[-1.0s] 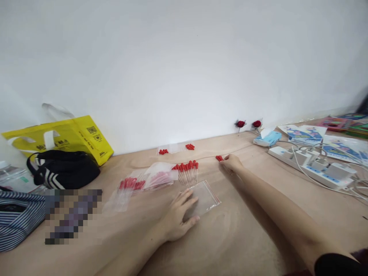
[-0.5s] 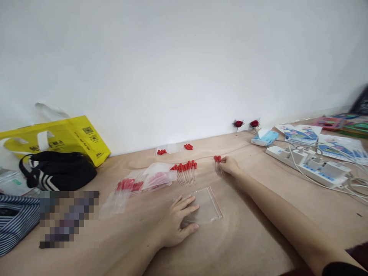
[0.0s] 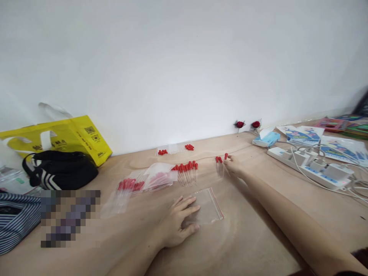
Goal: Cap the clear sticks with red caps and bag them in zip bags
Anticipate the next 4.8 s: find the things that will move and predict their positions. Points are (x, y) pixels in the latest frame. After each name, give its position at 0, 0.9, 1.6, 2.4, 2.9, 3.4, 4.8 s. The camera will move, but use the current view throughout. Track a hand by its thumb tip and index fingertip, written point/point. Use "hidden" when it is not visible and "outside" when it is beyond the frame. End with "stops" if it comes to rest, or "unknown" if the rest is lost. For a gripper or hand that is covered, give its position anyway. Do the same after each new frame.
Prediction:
clear stick with red cap: (225, 163) (215, 186) (202, 204) (202, 202) (199, 203) stops
clear stick with red cap: (222, 165) (222, 165) (222, 165) (222, 165) (222, 165) (222, 165) (207, 191)
left hand: (197, 229)/(200, 208) (194, 220)/(198, 197) (195, 220)/(200, 201) (189, 216)/(195, 205) (189, 216)/(196, 205) (187, 216)/(195, 206) (189, 219)/(192, 196)
right hand: (222, 162)/(225, 157) (218, 179)/(220, 176) (209, 204)/(211, 199) (210, 200)/(210, 200) (206, 203)/(206, 201) (219, 177)/(219, 178) (215, 180)/(215, 181)

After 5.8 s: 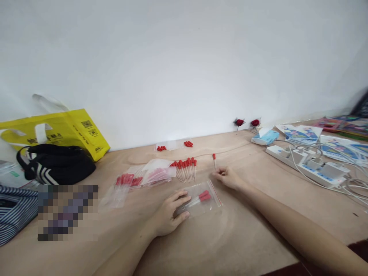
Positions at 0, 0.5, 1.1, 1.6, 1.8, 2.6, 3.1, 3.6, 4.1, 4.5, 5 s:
clear stick with red cap: (215, 162) (214, 159) (219, 174) (204, 188) (198, 193) stops
clear stick with red cap: (195, 168) (195, 168) (195, 168) (195, 168) (195, 168) (195, 168) (211, 169) (221, 175) (214, 182) (205, 186) (196, 193)
right hand: (213, 174)/(215, 178) (213, 158)/(215, 154) (220, 169)/(224, 165) (207, 184)/(212, 183) (204, 188)/(207, 189) (196, 161)/(196, 164) (214, 156)/(216, 161) (230, 164)/(232, 168) (222, 169)/(223, 173) (214, 178)/(217, 178) (204, 187)/(202, 191)

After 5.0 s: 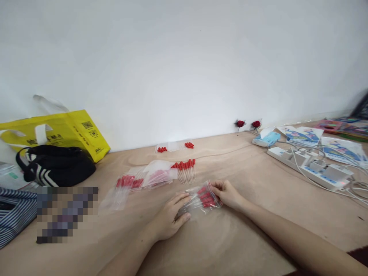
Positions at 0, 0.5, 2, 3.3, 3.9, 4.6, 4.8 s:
clear zip bag: (201, 199) (201, 200) (201, 200) (200, 198) (214, 185) (214, 164) (216, 164)
clear stick with red cap: (194, 167) (194, 167) (220, 178) (197, 192) hidden hidden hidden
clear zip bag: (160, 176) (160, 176) (160, 176) (160, 176) (160, 177) (175, 191) (195, 200)
left hand: (188, 215)/(193, 199) (187, 217)/(193, 200) (188, 215)/(194, 200) (188, 214)/(194, 198) (176, 194)/(178, 184) (186, 201)/(193, 195) (212, 226)/(213, 202)
right hand: (206, 189)/(205, 193) (198, 163)/(197, 162) (226, 171)/(228, 170) (207, 183)/(207, 189) (225, 172)/(227, 177) (223, 169)/(227, 165) (219, 175)/(220, 169)

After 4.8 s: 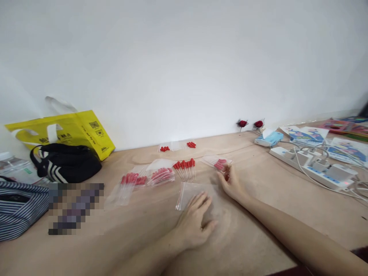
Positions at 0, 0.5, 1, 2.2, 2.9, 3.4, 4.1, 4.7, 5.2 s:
clear zip bag: (196, 197) (197, 197) (198, 197) (202, 192) (202, 192) (202, 193) stops
clear stick with red cap: hidden hidden hidden hidden (178, 166) (176, 190) (200, 197) (204, 196) (204, 196)
left hand: (212, 222)/(214, 199) (182, 196)/(177, 184) (187, 195)/(182, 188) (182, 161)/(183, 160) (176, 155)/(176, 158) (167, 183)/(164, 184) (193, 200)/(191, 198) (185, 174)/(186, 173) (193, 159)/(193, 160)
right hand: (219, 173)/(221, 168) (196, 211)/(194, 186) (199, 212)/(195, 185) (207, 206)/(200, 182) (207, 206)/(200, 182) (208, 206)/(200, 183) (207, 210)/(198, 184) (213, 209)/(204, 182) (212, 208)/(203, 182)

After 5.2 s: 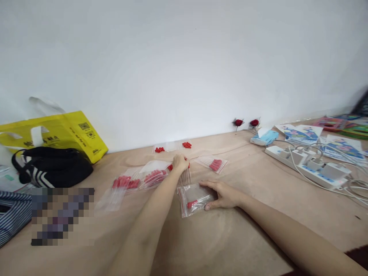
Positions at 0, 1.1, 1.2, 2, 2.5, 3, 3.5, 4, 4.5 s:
clear stick with red cap: hidden (175, 199) (182, 200) (196, 197) stops
clear stick with red cap: hidden (191, 171) (191, 171) (191, 171) (192, 167) (193, 163) (159, 188) (170, 192) (186, 195)
left hand: (188, 160)/(188, 161) (170, 197)/(166, 197) (177, 200)/(173, 200) (178, 183)/(179, 182) (194, 165)/(191, 164) (192, 160)/(190, 154) (158, 186)/(150, 182) (171, 191)/(163, 190) (182, 200)/(184, 191)

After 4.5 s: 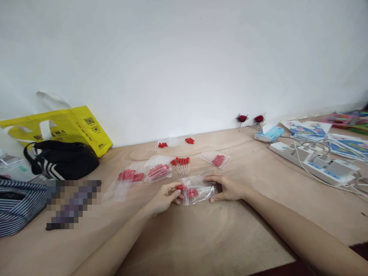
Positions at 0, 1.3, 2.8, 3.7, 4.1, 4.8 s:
clear stick with red cap: (188, 188) (197, 187) stops
clear stick with red cap: hidden hidden (159, 185) (180, 186) (189, 186) (193, 185)
left hand: (184, 193)/(187, 185) (184, 195)/(190, 195) (150, 179)/(146, 177) (174, 186)/(169, 186) (184, 189)/(180, 186) (187, 188)/(180, 188)

